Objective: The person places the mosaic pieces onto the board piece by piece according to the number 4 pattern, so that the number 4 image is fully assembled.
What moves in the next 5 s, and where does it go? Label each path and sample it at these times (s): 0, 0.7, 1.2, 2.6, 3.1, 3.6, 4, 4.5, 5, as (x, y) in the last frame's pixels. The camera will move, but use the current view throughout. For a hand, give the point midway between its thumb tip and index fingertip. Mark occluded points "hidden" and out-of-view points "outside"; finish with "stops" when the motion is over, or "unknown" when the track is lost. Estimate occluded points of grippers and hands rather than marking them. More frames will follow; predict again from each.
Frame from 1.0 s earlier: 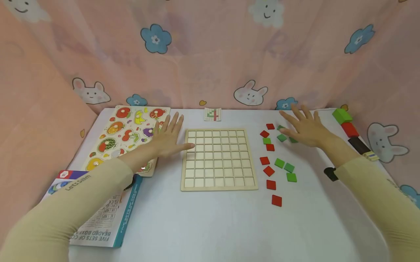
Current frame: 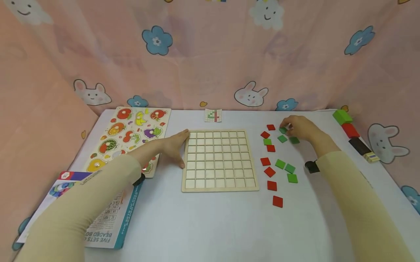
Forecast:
green square mosaic tile: (283, 130) (245, 126) (225, 133) stops
green square mosaic tile: (282, 139) (282, 139) (282, 139) (282, 139) (284, 138) (251, 125) (221, 136) (217, 141) (217, 141)
right hand: (285, 131) (247, 124) (227, 131) (284, 138) (285, 137) (252, 124) (221, 133) (218, 140) (239, 133)

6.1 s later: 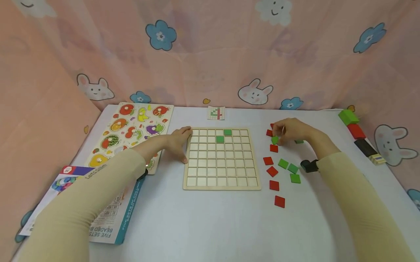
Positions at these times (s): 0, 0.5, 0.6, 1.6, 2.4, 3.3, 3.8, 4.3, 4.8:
lime green square mosaic tile: (275, 140) (236, 136) (223, 139) (211, 146) stops
lime green square mosaic tile: (283, 164) hidden hidden hidden (283, 163) (246, 145) (206, 150) (202, 153) (202, 154)
right hand: (277, 140) (237, 135) (226, 137) (226, 140) (283, 163) (247, 144) (207, 147) (203, 151) (208, 147)

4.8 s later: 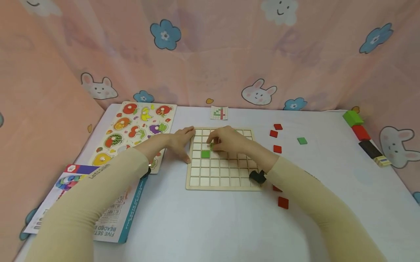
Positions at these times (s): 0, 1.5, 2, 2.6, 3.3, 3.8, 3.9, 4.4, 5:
green square mosaic tile: (303, 141) (287, 134) (220, 150) (205, 163) stops
right hand: (212, 147) (289, 132) (222, 147) (206, 161) (252, 141) (296, 164) (297, 169) (298, 181) (295, 179)

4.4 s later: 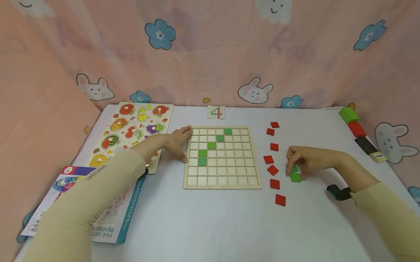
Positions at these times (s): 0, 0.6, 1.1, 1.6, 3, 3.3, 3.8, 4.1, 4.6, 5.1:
lime green square mosaic tile: (295, 178) (292, 176) (293, 177) (289, 173) (212, 162) stops
green square mosaic tile: (295, 169) (295, 169) (295, 169) (295, 169) (295, 169) (295, 169) (295, 169) (294, 167) (267, 154) (225, 157)
right hand: (294, 178) (292, 176) (293, 177) (288, 171) (215, 158) (242, 151) (295, 165) (295, 168) (270, 154) (227, 155)

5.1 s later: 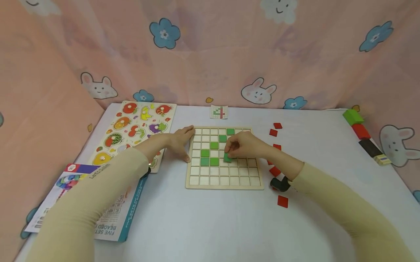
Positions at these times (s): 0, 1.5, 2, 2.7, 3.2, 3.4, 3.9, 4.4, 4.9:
red square mosaic tile: (278, 125) (278, 125) (280, 124) (235, 134) (231, 138) stops
red square mosaic tile: (274, 132) (274, 132) (274, 132) (274, 132) (274, 132) (274, 132) (274, 132) (272, 133) (256, 131)
right hand: (229, 155) (282, 124) (281, 125) (237, 132) (232, 137) (233, 135) (273, 127) (274, 133) (257, 129)

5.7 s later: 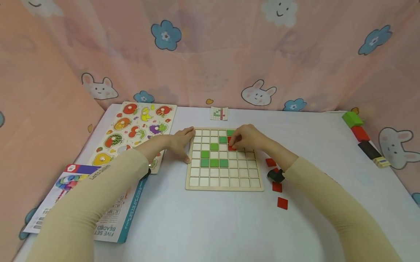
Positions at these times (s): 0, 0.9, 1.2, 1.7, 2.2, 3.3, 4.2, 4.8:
red square mosaic tile: (277, 150) (277, 150) (277, 150) (262, 142) (233, 154) stops
red square mosaic tile: (270, 162) (270, 162) (270, 162) (270, 162) (270, 162) (271, 162) (264, 149) (233, 163)
right hand: (233, 146) (279, 149) (278, 151) (263, 142) (234, 151) (273, 163) (264, 150) (234, 160)

